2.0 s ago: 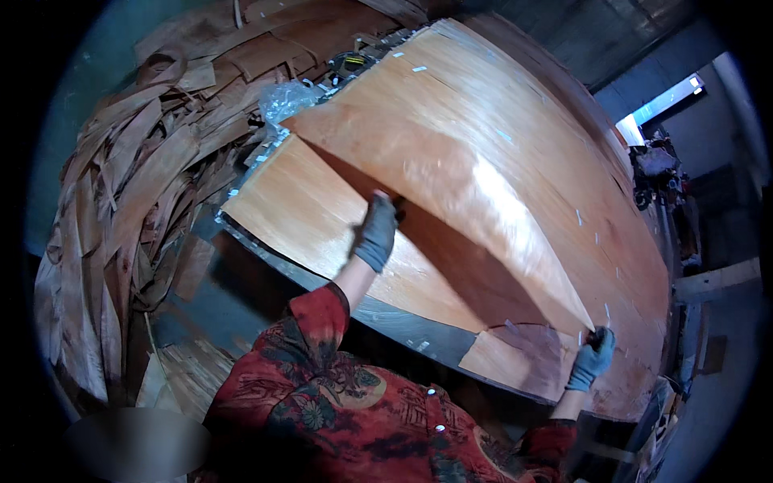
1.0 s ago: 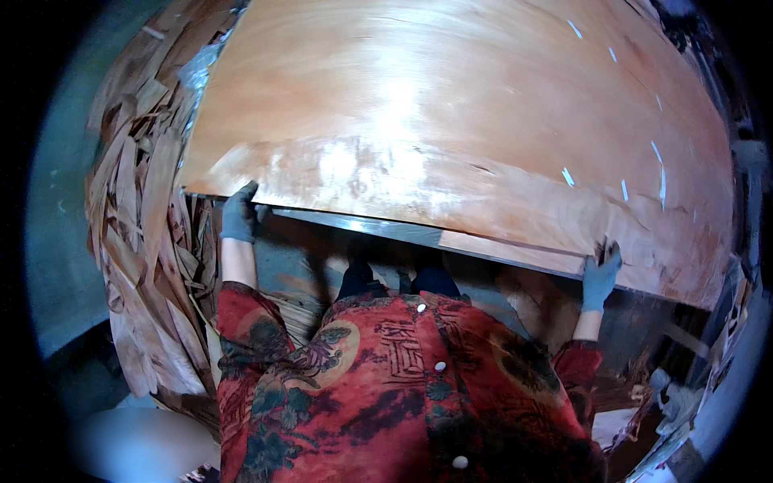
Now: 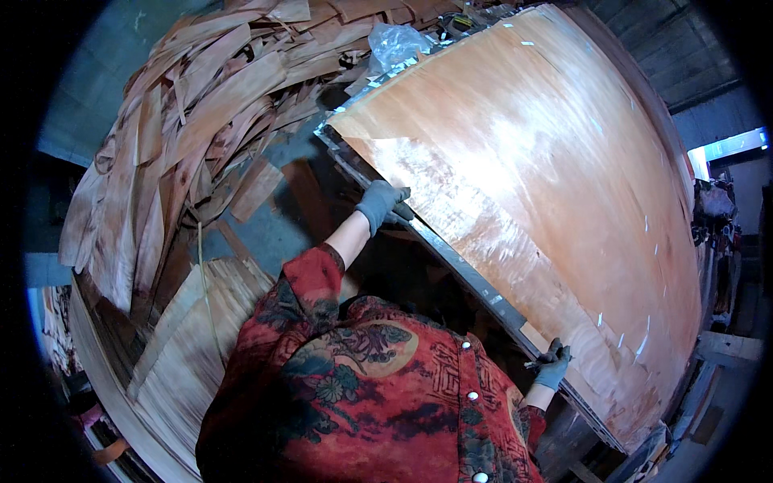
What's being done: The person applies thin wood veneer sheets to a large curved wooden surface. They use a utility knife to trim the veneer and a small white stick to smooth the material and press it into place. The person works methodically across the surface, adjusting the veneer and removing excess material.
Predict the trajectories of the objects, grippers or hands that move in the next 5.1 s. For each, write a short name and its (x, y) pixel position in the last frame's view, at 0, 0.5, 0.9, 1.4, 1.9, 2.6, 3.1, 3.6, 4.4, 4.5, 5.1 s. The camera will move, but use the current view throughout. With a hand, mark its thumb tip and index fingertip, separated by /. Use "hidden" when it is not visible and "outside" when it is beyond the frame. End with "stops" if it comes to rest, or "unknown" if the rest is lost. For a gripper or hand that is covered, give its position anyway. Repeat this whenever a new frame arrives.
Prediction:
long wood veneer strip: (489, 242) (482, 228) (477, 238) (491, 259) (501, 266) (475, 249) (468, 223) (469, 219) (445, 216) stops
black utility knife: (541, 361) (547, 354) (541, 367) (531, 373) (537, 336) (525, 336) (534, 344) (540, 342) (407, 139) (384, 129) (346, 126)
left hand: (409, 188)/(407, 199) (382, 160)/(382, 177) (375, 158)/(372, 164) (358, 151)/(355, 161) (357, 147)/(353, 161) (352, 152)/(350, 163) (377, 163)/(378, 175) (378, 167)/(372, 184) (379, 169)/(353, 139) (379, 169)/(351, 139) (375, 175)/(360, 163)
right hand: (571, 344)/(562, 340) (574, 338)/(567, 334) (567, 365)/(559, 350) (571, 361)/(564, 359) (533, 341)/(550, 329) (529, 341)/(533, 337) (534, 348)/(540, 343) (539, 344)/(547, 340) (412, 146)/(414, 144) (393, 135)/(395, 131) (361, 127)/(362, 124)

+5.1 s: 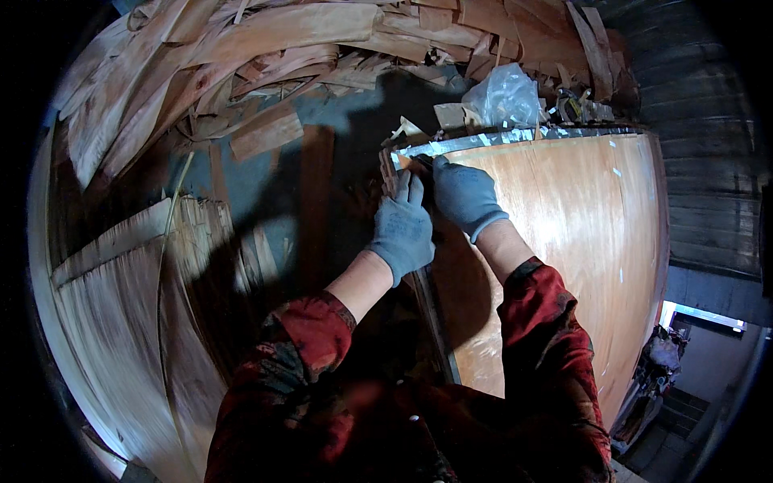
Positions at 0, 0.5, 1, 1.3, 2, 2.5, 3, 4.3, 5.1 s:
black utility knife: (425, 163) (429, 169) (429, 163) (424, 161) (466, 218) (471, 237) (476, 278) (479, 378) (494, 427)
left hand: (427, 241)/(415, 214) (426, 241)/(411, 203) (429, 242)/(414, 212) (424, 243)/(410, 210) (429, 232)/(418, 180) (448, 248)/(456, 205) (443, 259)/(464, 223) (465, 338)/(493, 317) (462, 325)/(493, 309)
right hand: (442, 178)/(443, 172) (443, 186)/(446, 180) (443, 178)/(446, 174) (436, 176)/(441, 172) (475, 241)/(479, 232) (474, 261)/(481, 254) (464, 297)/(474, 289) (476, 374)/(480, 367) (494, 422)/(496, 419)

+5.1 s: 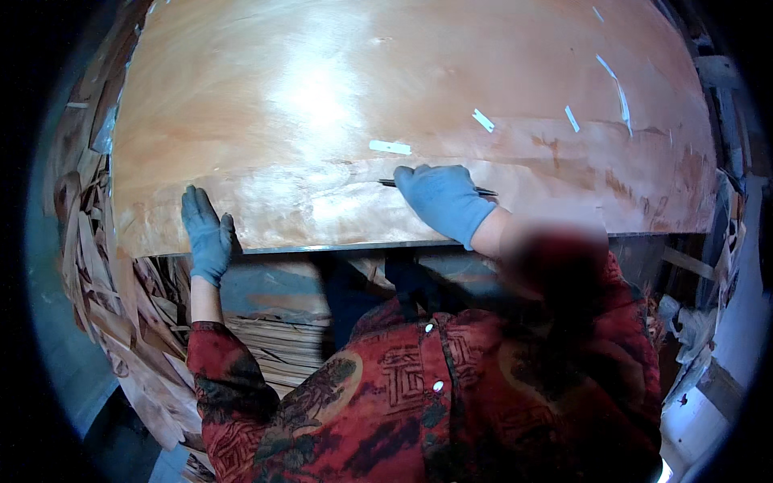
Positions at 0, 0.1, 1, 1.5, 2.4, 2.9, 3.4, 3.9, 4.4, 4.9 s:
black utility knife: (435, 187) (455, 196) (501, 235) (507, 174) (351, 162) (258, 165) (251, 153) (273, 146) (227, 225) (155, 283)
left hand: (224, 215)/(199, 189) (222, 217)/(197, 190) (219, 208)/(195, 184) (227, 206)/(199, 184) (250, 200)/(216, 177) (252, 200)/(226, 173) (167, 238)/(146, 215) (168, 251)/(174, 239) (158, 245)/(161, 232) (152, 253)/(158, 243)
right hand: (422, 185)/(419, 178) (444, 195)/(440, 185) (511, 247)/(514, 243) (496, 197)/(514, 171) (552, 339)/(551, 336) (258, 188)/(260, 183) (248, 166)/(252, 161) (266, 159)/(277, 153) (219, 233)/(223, 226) (152, 294)/(157, 285)

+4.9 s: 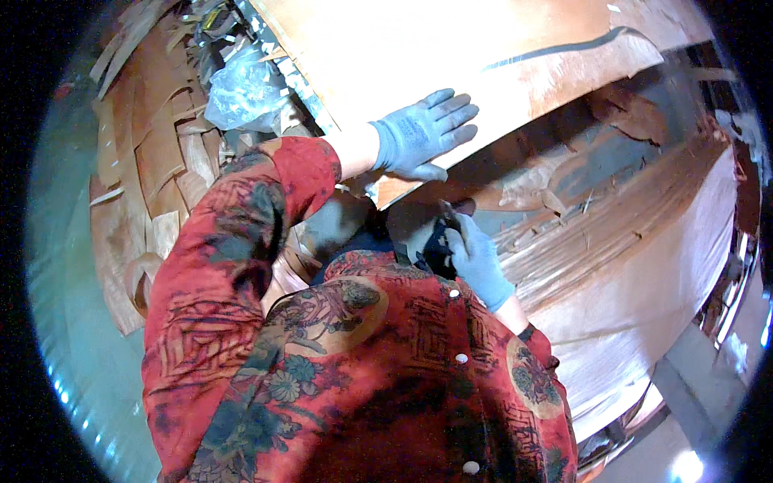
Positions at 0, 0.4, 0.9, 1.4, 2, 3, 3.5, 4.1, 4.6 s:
black utility knife: (449, 215) (401, 211) (388, 203) (437, 216) (491, 232) (462, 35) (458, 36) (433, 26) (433, 26)
white tape strip: hidden hidden hidden hidden hidden hidden (279, 67) (279, 67) (296, 71)
left hand: (438, 169)/(473, 128) (437, 166)/(468, 136) (439, 172)/(466, 135) (436, 175)/(465, 135) (402, 160)/(388, 106) (252, 282)/(233, 270) (202, 166)/(203, 153) (197, 103)/(204, 95) (188, 113)/(197, 108)
right hand: (452, 233)/(453, 216) (403, 225)/(412, 221) (396, 218)/(407, 216) (429, 253)/(437, 250) (483, 243)/(491, 231) (403, 28)/(412, 4) (412, 32)/(416, 9) (262, 85)/(278, 81) (293, 76)/(299, 78)

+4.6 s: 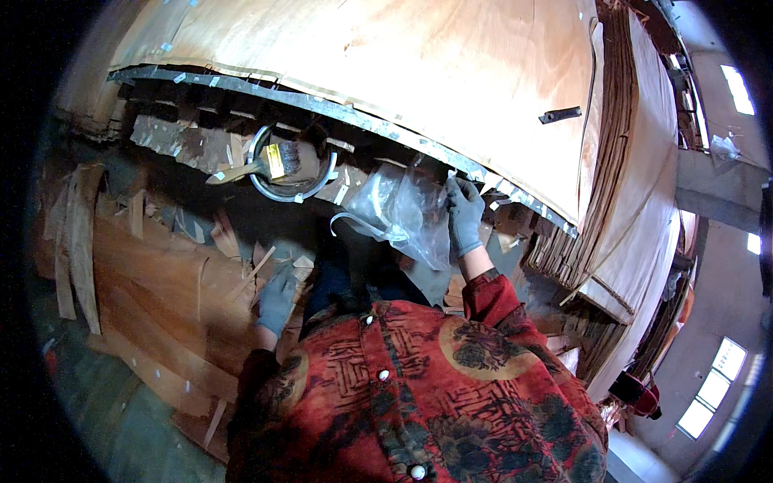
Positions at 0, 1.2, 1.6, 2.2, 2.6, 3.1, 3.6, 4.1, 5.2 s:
long wood veneer strip: (592, 127) (592, 127) (592, 127) (592, 127) (592, 127) (592, 127) (592, 127) (592, 127) (597, 72)
white tape strip: (451, 178) (317, 170) (324, 159) (346, 224) (464, 247) (537, 286) (573, 288) (601, 248) (621, 107)
small white tape piece: hidden hidden hidden (365, 191) (521, 218) (557, 286) (591, 286) (611, 228) (623, 85)
left hand: (291, 282)/(290, 270) (300, 175)/(296, 183) (291, 167)/(282, 178) (336, 235)/(343, 238) (455, 255)/(454, 255) (540, 278)/(525, 273) (520, 178)/(523, 147) (503, 188)/(509, 156) (598, 110)/(596, 85)
right hand: (451, 183)/(449, 182) (348, 171)/(347, 148) (319, 195)/(308, 168) (355, 208)/(347, 203) (514, 222)/(505, 219) (556, 283)/(551, 278) (587, 285)/(585, 282) (611, 230)/(603, 230) (623, 89)/(620, 91)

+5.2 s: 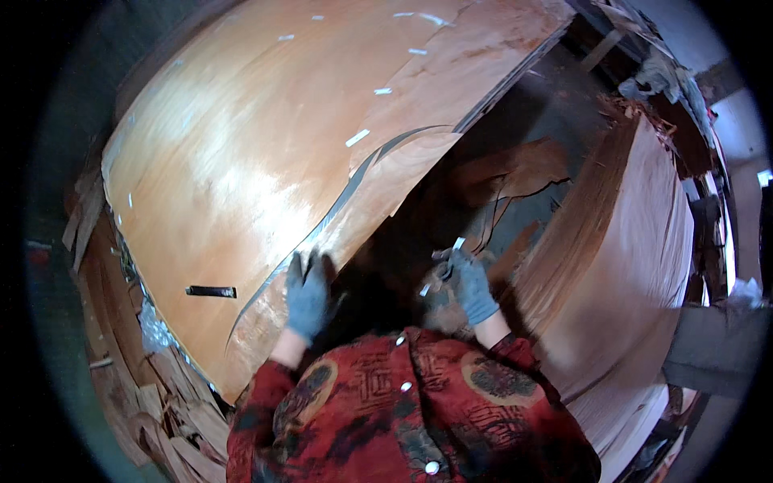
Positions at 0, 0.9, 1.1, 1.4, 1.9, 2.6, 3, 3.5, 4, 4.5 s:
long wood veneer strip: (344, 232) (361, 208) (364, 199) (363, 214) (355, 184) (366, 190) (363, 195) (366, 191) (389, 162) (391, 155)
white tape strip: (426, 287) (423, 203) (438, 204) (437, 195) (443, 191) (452, 185) (444, 171) (450, 168) (455, 165) (460, 162)
small white tape piece: (458, 244) (429, 158) (431, 158) (461, 153) (460, 185) (454, 154) (439, 149) (435, 143) (430, 138) (426, 132)
short pointed veneer offcut: hidden (394, 176) (394, 176) (394, 176) (411, 198) hidden hidden hidden hidden hidden
left hand: (339, 291)/(318, 256) (369, 237)/(336, 202) (357, 230)/(319, 194) (345, 233)/(335, 199) (331, 210)/(330, 177) (361, 214)/(369, 192) (359, 219)/(367, 199) (371, 224)/(367, 192) (396, 195)/(398, 171) (401, 188)/(398, 164)
right hand: (454, 252)/(443, 257) (428, 166)/(422, 172) (432, 165)/(425, 173) (455, 159)/(447, 162) (464, 186)/(463, 187) (452, 158)/(446, 163) (438, 152)/(433, 154) (417, 179)/(414, 175) (426, 168)/(425, 165) (430, 134)/(432, 146)

